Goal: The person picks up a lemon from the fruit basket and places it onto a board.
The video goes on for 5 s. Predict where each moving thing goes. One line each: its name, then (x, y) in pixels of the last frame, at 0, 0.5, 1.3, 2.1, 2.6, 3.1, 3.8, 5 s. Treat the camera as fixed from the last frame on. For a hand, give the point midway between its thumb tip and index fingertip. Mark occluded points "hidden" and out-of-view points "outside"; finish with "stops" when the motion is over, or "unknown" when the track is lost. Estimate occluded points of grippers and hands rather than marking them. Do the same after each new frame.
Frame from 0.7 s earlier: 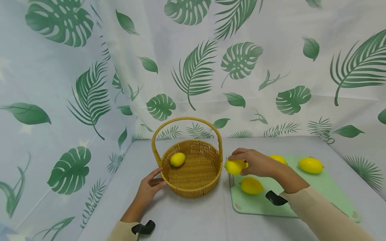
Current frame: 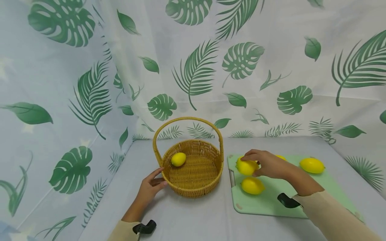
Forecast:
yellow lemon: (246, 167) (258, 168) (270, 171) (277, 179) (281, 182) (283, 183) (285, 185) (284, 186)
right hand: (252, 168) (263, 168) (274, 173) (282, 181) (286, 184) (288, 185) stops

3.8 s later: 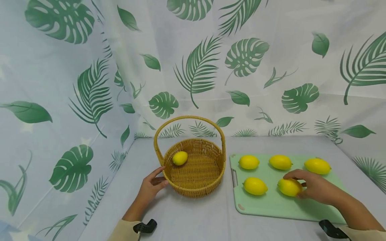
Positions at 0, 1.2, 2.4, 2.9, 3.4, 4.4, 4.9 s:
right hand: (294, 188) (293, 188) (293, 188) (286, 181) (269, 177) (236, 165) (226, 164)

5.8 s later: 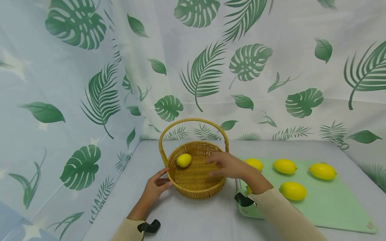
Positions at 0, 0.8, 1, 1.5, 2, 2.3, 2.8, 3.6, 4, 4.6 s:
right hand: (213, 168) (202, 168) (201, 167) (198, 165) (195, 163) (194, 164) (191, 162) (186, 162) stops

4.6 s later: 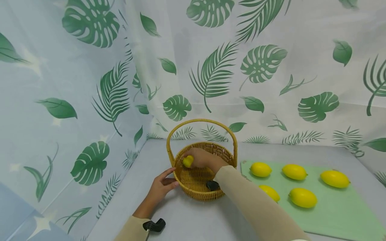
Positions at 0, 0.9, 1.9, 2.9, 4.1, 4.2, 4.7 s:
yellow lemon: (188, 161) (189, 166) (189, 166) (190, 168) (192, 169) stops
right hand: (194, 161) (193, 166) (196, 165) (196, 166) (198, 169) stops

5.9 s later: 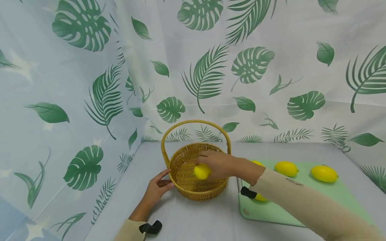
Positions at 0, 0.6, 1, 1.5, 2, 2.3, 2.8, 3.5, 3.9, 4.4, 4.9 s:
yellow lemon: (202, 171) (210, 171) (217, 173) (226, 175) (234, 176) (243, 176) (253, 176) (269, 177) (281, 177) (295, 178) (318, 182)
right hand: (207, 172) (214, 173) (221, 174) (229, 177) (238, 177) (246, 177) (256, 178) (271, 177) (283, 177) (297, 180) (319, 183)

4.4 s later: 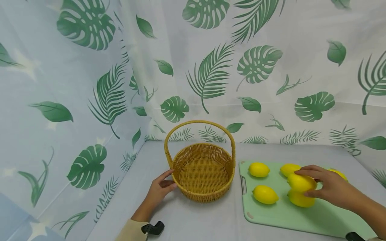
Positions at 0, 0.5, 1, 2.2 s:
yellow lemon: (302, 182) (326, 186) (337, 192) (344, 204)
right hand: (304, 184) (327, 188) (338, 192) (345, 205)

